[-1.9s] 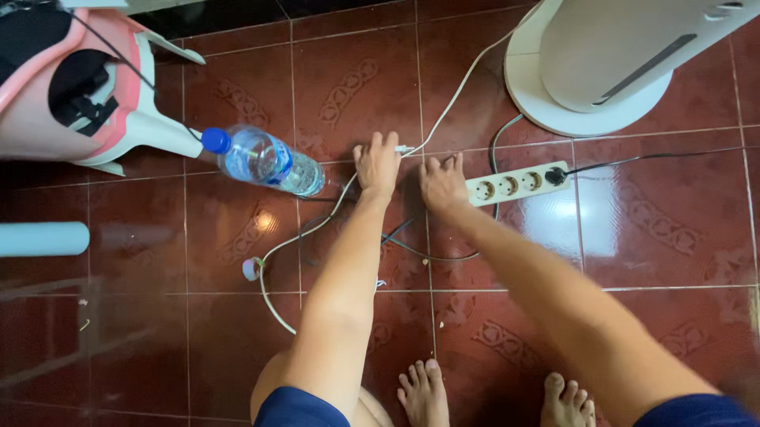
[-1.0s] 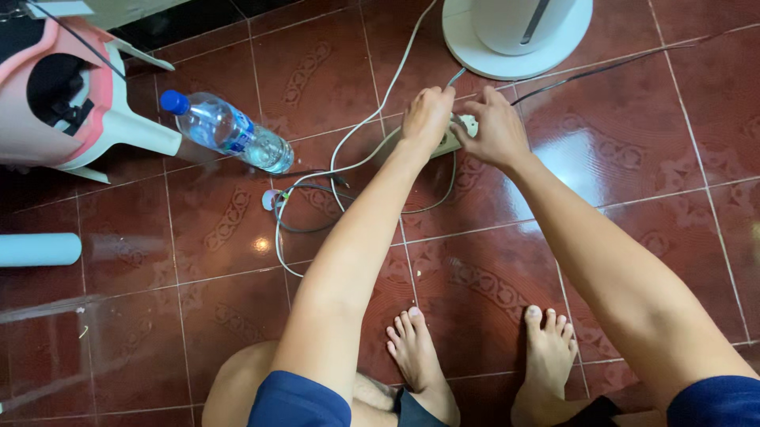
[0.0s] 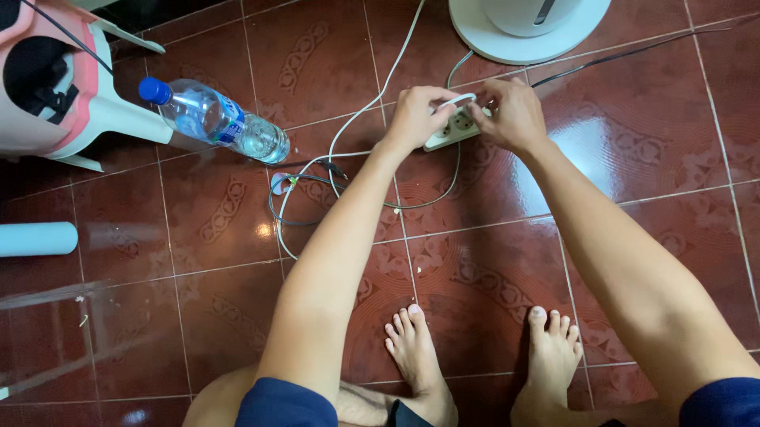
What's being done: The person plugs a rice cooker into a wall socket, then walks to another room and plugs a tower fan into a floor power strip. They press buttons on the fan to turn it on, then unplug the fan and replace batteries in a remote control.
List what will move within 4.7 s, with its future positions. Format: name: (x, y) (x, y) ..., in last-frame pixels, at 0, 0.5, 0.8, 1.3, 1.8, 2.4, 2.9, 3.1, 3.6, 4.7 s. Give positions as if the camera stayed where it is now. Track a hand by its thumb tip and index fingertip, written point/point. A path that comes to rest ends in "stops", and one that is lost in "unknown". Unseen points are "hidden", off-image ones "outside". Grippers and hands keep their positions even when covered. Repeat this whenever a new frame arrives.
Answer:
white fan power cord with plug: (473, 102) (499, 102) (499, 109) (479, 109) (441, 121) (433, 136) (432, 134) (330, 175) stops
white power strip: (468, 122) (468, 122) (468, 122) (468, 122) (468, 122) (477, 113) (480, 108) (495, 108) stops
left hand: (453, 107)/(459, 94) (467, 153)/(452, 145) (470, 155)/(466, 151) (449, 163)/(449, 157) (433, 156)/(425, 147) (434, 150)/(424, 137) (438, 149)/(428, 126) (443, 144)/(430, 111) (483, 103)/(470, 54) (551, 8)/outside
right hand: (472, 108)/(480, 103) (503, 105)/(506, 97) (504, 109)/(505, 100) (478, 111)/(486, 102) (444, 123)/(451, 116) (439, 132)/(445, 127) (440, 131)/(444, 121) (458, 133)/(462, 105) (492, 107)/(498, 53) outside

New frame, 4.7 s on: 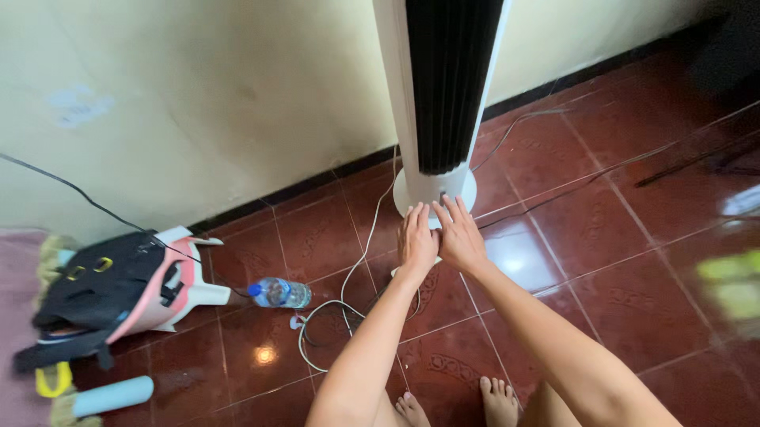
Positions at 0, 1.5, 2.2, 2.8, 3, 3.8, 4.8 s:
left hand: (433, 231)/(426, 205) outside outside outside outside outside outside
right hand: (437, 235)/(435, 203) outside outside outside outside outside outside

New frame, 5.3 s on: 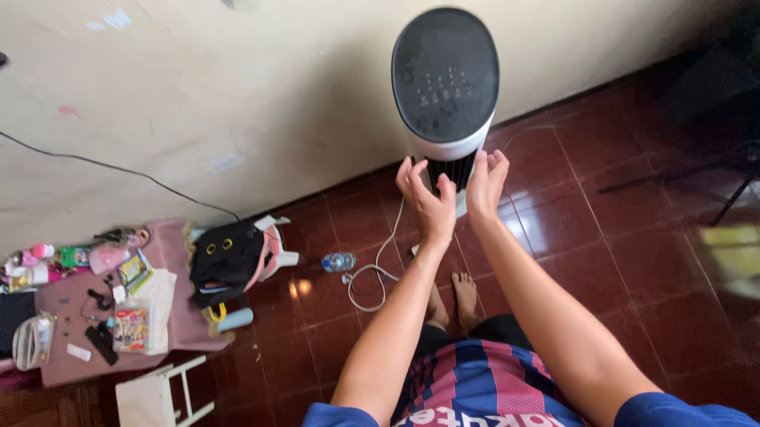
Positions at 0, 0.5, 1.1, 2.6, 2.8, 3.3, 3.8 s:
left hand: (443, 177)/(424, 162) (403, 210)/(431, 201) (403, 220)/(426, 209) (260, 360)/(269, 335) (244, 359)/(256, 335) (247, 318)/(262, 304) (290, 275)/(294, 269)
right hand: (484, 153)/(497, 149) (489, 198)/(468, 204) (482, 202)/(463, 206) (292, 307)/(285, 310) (277, 307)/(272, 310) (286, 290)/(285, 290) (311, 279)/(313, 275)

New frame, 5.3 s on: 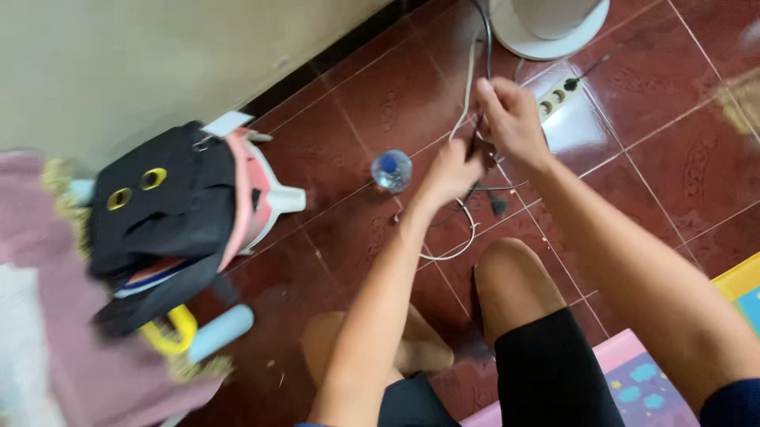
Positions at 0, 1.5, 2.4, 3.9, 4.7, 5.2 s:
white power strip: (552, 101) (551, 103) (556, 100) (518, 139) stops
black power cord with plug: (494, 202) (545, 105) (544, 108) hidden (509, 143) (509, 143)
left hand: (484, 153)/(480, 159) (527, 103)/(537, 97) (531, 115)/(537, 108) outside unknown
right hand: (481, 87)/(478, 111) (550, 104)/(555, 100) (546, 114)/(547, 107) outside unknown

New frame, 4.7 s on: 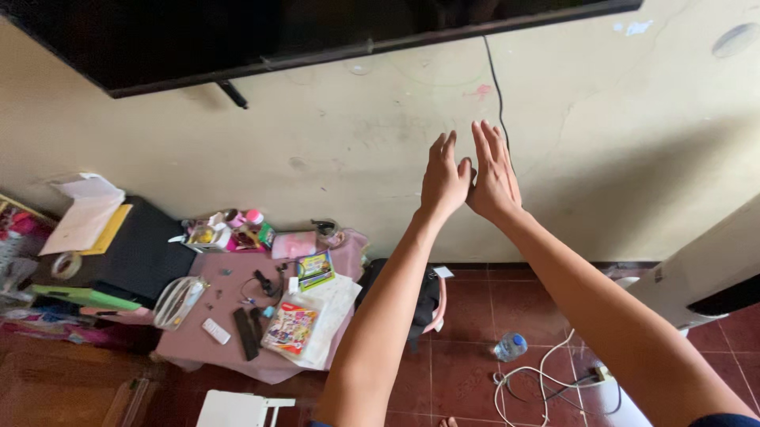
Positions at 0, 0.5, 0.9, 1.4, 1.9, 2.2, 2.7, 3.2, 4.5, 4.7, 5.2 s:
black remote control: (246, 333) (246, 333) (246, 333) (246, 333) (246, 333) (246, 333) (246, 333) (248, 326) (227, 313) (224, 311) (217, 312)
left hand: (466, 162)/(450, 133) (380, 141)/(357, 109) (320, 156)/(293, 128) (265, 224)/(238, 207) (241, 306)/(223, 295) (249, 330)/(237, 319) (255, 337)/(248, 331) (253, 341)/(250, 333) (231, 328)/(236, 315) stops
right hand: (471, 173)/(478, 124) (387, 153)/(382, 99) (326, 165)/(314, 116) (263, 231)/(248, 190) (237, 310)/(224, 280) (239, 332)/(234, 302) (252, 338)/(247, 315) (252, 340)/(253, 325) (239, 323)/(243, 330) (235, 321)/(237, 327) (227, 333)/(236, 319)

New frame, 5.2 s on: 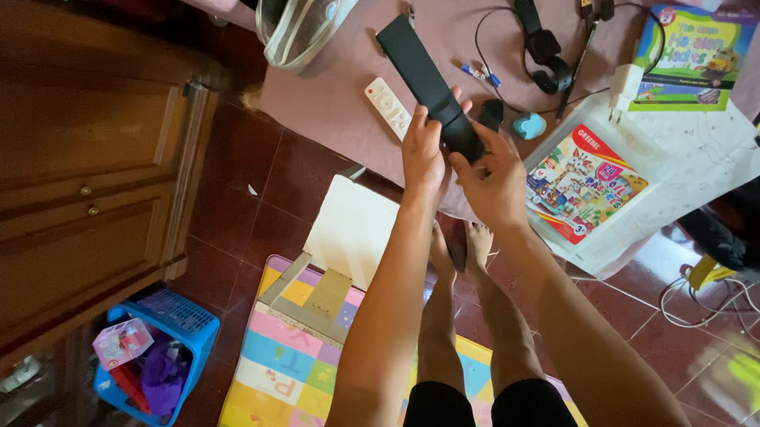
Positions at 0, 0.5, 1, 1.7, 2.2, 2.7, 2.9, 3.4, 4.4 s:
black remote control: (424, 83) (407, 92) (407, 98) (403, 77) (418, 64) (431, 59) (438, 59) (446, 61) (433, 64)
blue and silver battery: (473, 71) (473, 71) (473, 71) (472, 73) (452, 116) (450, 115) (451, 118) stops
left hand: (442, 123)/(445, 88) (420, 120)/(421, 96) (428, 129)/(418, 101) (402, 109)/(408, 82) (412, 96)/(423, 68) (433, 98)/(438, 66) (440, 102)/(443, 65) (441, 109)/(446, 75) (457, 105)/(446, 73)
right hand: (452, 157)/(472, 126) (462, 157)/(483, 132) (462, 146)/(467, 131) (474, 81)/(474, 71) (460, 118)/(460, 99) (457, 105)/(459, 94) (455, 109)/(457, 97) (457, 139)/(450, 115) (492, 76)/(500, 61)

